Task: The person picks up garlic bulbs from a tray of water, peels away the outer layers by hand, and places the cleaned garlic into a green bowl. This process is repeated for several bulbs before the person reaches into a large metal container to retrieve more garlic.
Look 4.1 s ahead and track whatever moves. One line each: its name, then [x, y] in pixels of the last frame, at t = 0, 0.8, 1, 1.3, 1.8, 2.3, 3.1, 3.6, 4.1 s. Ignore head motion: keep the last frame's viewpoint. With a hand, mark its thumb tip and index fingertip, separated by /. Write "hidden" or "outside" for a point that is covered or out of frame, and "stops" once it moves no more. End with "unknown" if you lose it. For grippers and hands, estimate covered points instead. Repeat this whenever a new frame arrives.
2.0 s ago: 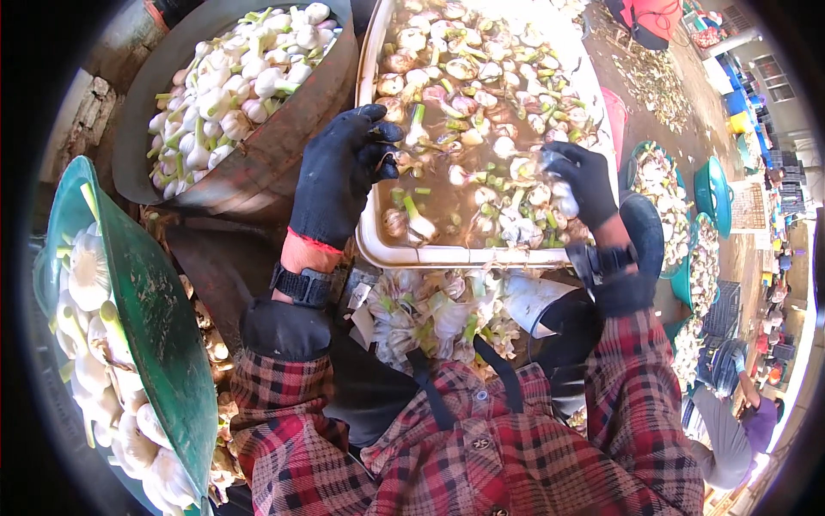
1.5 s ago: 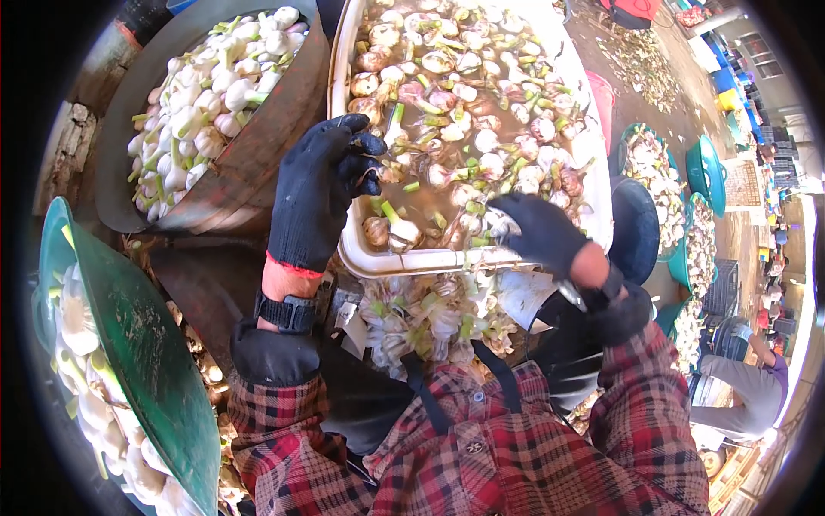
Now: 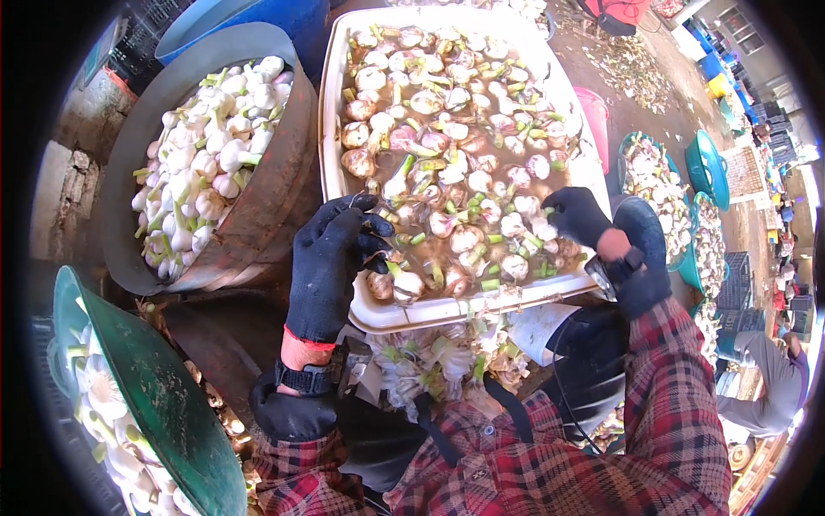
large garlic bulb with green stem: hidden hidden hidden hidden [452, 152] [402, 207] [410, 229] [428, 255] [426, 257]
left hand: [347, 211]/[370, 200] [370, 223]/[390, 213] [376, 224]/[394, 218] [394, 228]/[407, 220] [420, 221]/[416, 210] [405, 223]/[383, 195] [422, 249]/[408, 214] [431, 278]/[425, 226] [418, 255]/[436, 216]
right hand: [547, 216]/[543, 208] [487, 202]/[482, 184] [472, 140]/[491, 141] [454, 140]/[472, 139] [469, 157]/[474, 129] [456, 248]/[460, 233] [455, 234]/[459, 231] [498, 223]/[498, 221] [478, 261]/[483, 237]

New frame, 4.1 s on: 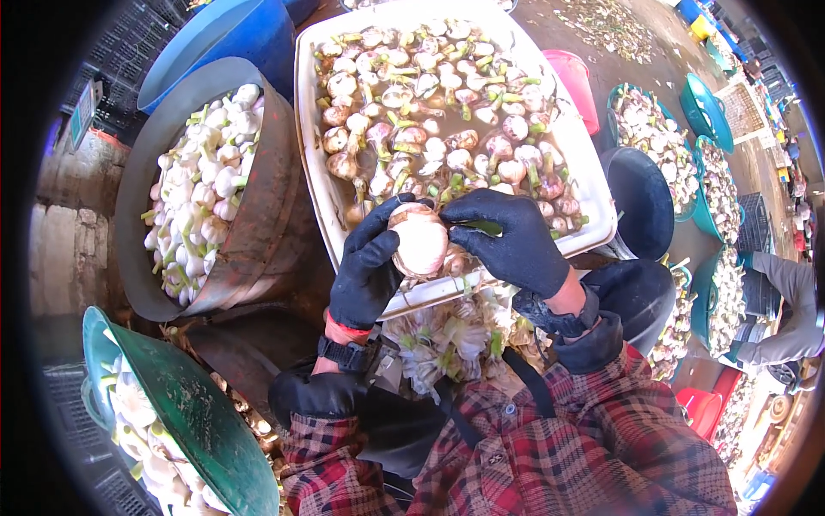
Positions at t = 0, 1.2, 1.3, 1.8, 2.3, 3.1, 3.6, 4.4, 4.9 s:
large garlic bulb with green stem: [419, 241] [437, 245] [435, 240] [436, 237] [449, 231] hidden [128, 392] hidden hidden
white garlic skin with green tip: hidden hidden hidden [480, 250] [486, 230] [516, 288] [480, 366] hidden hidden
left hand: [393, 237]/[409, 200] [445, 258]/[421, 228] [445, 257]/[422, 229] [418, 245]/[424, 217] [428, 255]/[419, 239] [77, 387]/[54, 352] [442, 368]/[446, 314] [477, 322]/[477, 289] [438, 224]/[426, 219]
right hand: [453, 234]/[454, 211] [455, 242]/[463, 238] [455, 238]/[461, 236] [469, 206]/[459, 208] [492, 200]/[491, 211] [563, 289]/[551, 274] [510, 334]/[511, 314] [477, 147]/[461, 127] [471, 168]/[441, 147]

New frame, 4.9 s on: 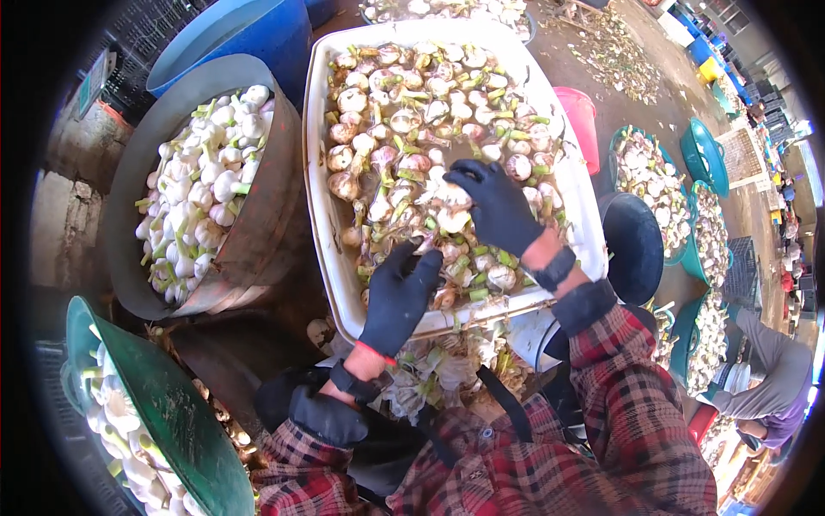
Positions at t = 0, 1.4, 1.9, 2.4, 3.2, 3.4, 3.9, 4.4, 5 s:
pinkish garlic bulb with green stem: [446, 193] [439, 270] [436, 283] [434, 286] [445, 297] [447, 294] [453, 298] stops
left hand: [442, 258]/[429, 250] [442, 285]/[439, 246] [425, 292]/[427, 250] [413, 286]/[433, 255] [455, 316]/[439, 273] [456, 312]/[437, 269] [464, 308]/[439, 296] [450, 311]/[446, 277] [462, 316]/[454, 287]
right hand: [479, 204]/[452, 180] [461, 276]/[471, 277] [513, 265]/[512, 255] [466, 292]/[467, 277] [465, 290]/[469, 283] [465, 295]/[471, 284] [472, 283]/[475, 280] [463, 298]/[470, 281] [471, 286]/[478, 286]

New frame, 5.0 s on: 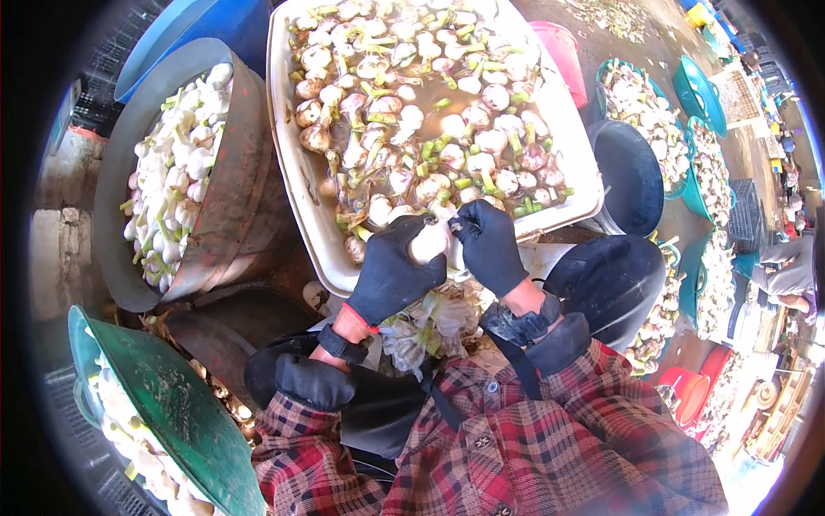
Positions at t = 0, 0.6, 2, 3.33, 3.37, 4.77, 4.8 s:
pinkish garlic bulb with green stem: [429, 241] [428, 238] [181, 153] hidden hidden hidden hidden
white garlic bulb with green stem: hidden hidden hidden [412, 191] [409, 192] [400, 209] [402, 209]
white garlic skin: hidden [457, 251] [482, 222] hidden hidden hidden hidden
left hand: [441, 254]/[430, 225] [423, 256]/[421, 203] [182, 223]/[221, 159] [395, 199]/[405, 176] [393, 199]/[400, 176] [381, 207]/[397, 182] [383, 207]/[399, 183]
right hand: [450, 222]/[458, 222] [449, 213]/[450, 214] [493, 245]/[492, 235] [442, 173]/[443, 155] [441, 176]/[444, 155] [464, 201]/[457, 178] [456, 205]/[451, 182]

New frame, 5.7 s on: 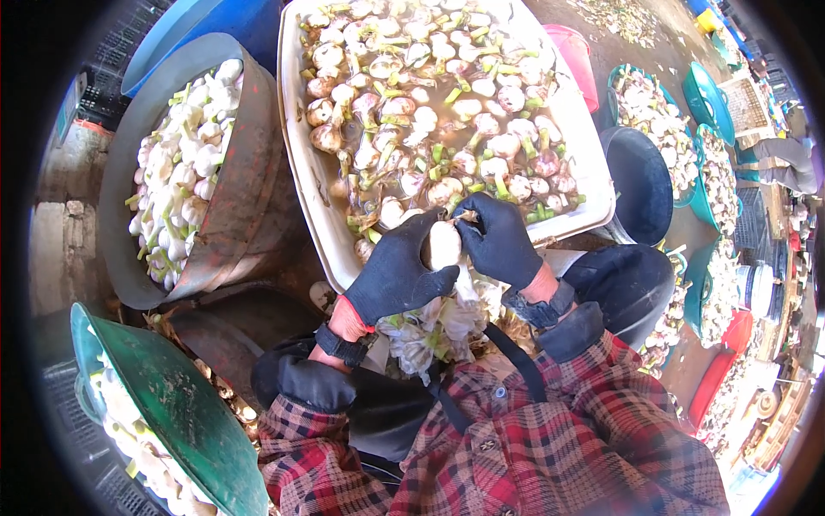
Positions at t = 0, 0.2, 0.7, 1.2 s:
right hand: [459, 225]/[461, 216] [457, 230]/[458, 219] [459, 213]/[462, 214] [486, 200]/[489, 199]

